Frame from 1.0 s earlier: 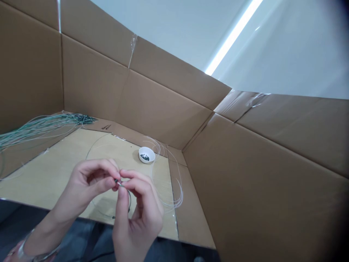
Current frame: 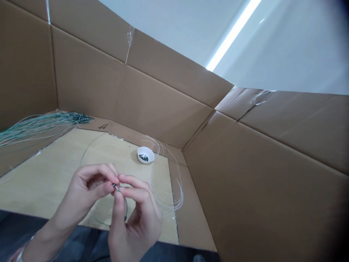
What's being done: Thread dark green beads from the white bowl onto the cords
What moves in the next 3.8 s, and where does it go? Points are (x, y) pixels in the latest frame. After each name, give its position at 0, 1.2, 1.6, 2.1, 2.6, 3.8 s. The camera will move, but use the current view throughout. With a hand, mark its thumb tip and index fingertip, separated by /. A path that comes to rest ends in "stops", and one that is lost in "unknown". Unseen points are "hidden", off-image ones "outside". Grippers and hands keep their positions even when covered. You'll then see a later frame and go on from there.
green and white beaded cords: (127, 211) (128, 211) (130, 211) (126, 213) (133, 211) (135, 205)
dark green bead: (115, 186) (115, 187) (118, 186) (117, 181) (118, 182) (122, 178)
left hand: (118, 183)/(115, 186) (118, 184)/(117, 187) (120, 185)/(118, 186) (117, 178)/(118, 181) (118, 178)/(118, 183) (116, 176)/(117, 180)
right hand: (120, 192)/(116, 194) (122, 192)/(119, 192) (124, 191)/(117, 192) (128, 185)/(125, 187) (125, 189)/(120, 186) (124, 182)/(121, 180)

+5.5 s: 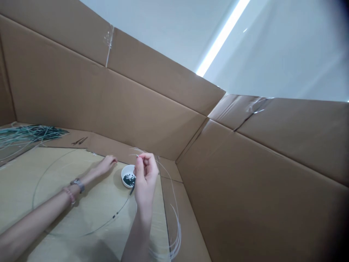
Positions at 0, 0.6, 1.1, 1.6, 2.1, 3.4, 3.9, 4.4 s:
green and white beaded cords: (131, 192) (122, 212) (130, 191) (131, 192) (131, 190) (130, 190) (131, 189) (120, 195)
left hand: (122, 161)/(120, 161) (116, 163)/(115, 164) (122, 166)/(121, 167) (124, 170)/(122, 167) (126, 169)/(124, 167) (125, 174)/(126, 173) (122, 170)/(127, 170) (117, 166)/(120, 168)
right hand: (139, 157)/(136, 159) (128, 171)/(123, 174) (130, 173)/(125, 172) (130, 172)/(124, 171) (131, 172)/(125, 172) (131, 174)/(123, 175) (132, 173)/(125, 173) (129, 170)/(122, 171)

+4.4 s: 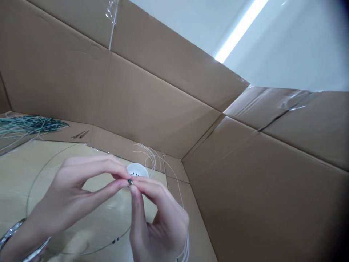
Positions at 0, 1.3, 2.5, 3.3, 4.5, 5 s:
green and white beaded cords: (128, 230) (122, 200) (184, 180) (179, 180) (166, 168) (166, 167)
dark green bead: (130, 182) (122, 185) hidden hidden hidden hidden
left hand: (123, 179)/(127, 183) (109, 148)/(107, 152) (127, 162)/(112, 176) (128, 164)/(126, 176) (126, 159)/(105, 173) (125, 157)/(125, 165)
right hand: (140, 186)/(129, 189) (124, 187)/(121, 192) (211, 181)/(207, 178) unknown

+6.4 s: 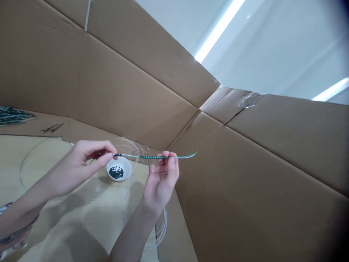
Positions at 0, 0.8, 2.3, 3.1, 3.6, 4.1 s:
green and white beaded cords: (142, 157) (141, 164) (142, 163) (140, 167) (139, 167) (137, 165)
left hand: (113, 153)/(112, 160) (111, 163)/(114, 170) (120, 161)/(128, 163) (122, 166)/(138, 164) (120, 163)/(133, 165) (119, 162)/(132, 165)

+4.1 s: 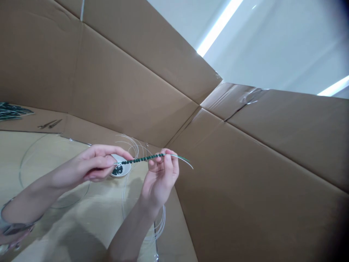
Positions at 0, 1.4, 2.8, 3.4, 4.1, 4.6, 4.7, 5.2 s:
left hand: (117, 158)/(131, 160) (116, 164)/(136, 159) (107, 164)/(130, 160) (106, 163)/(130, 160) (104, 163)/(129, 159) (105, 163)/(129, 160) (104, 163)/(129, 160) (110, 163)/(132, 159)
right hand: (167, 152)/(164, 151) (166, 153)/(163, 153) (166, 155)/(164, 154) (164, 155)/(162, 155) (164, 156)/(159, 157) (164, 156)/(160, 159) (164, 156)/(161, 159) (165, 155)/(164, 156)

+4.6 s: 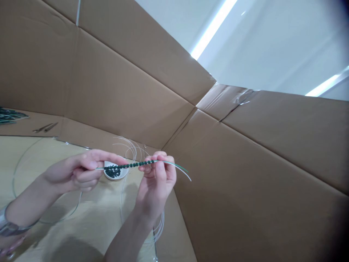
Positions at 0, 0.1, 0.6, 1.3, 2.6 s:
green and white beaded cords: (130, 165) (130, 165) (130, 164) (127, 157) (125, 156)
left hand: (100, 166)/(124, 162) (100, 166)/(124, 162) (105, 165)/(127, 161) (124, 160)/(124, 176) (123, 158)/(122, 176)
right hand: (158, 157)/(154, 160) (158, 158)/(155, 160) (160, 157)/(158, 158) (140, 148)/(139, 146) (132, 150)/(133, 149)

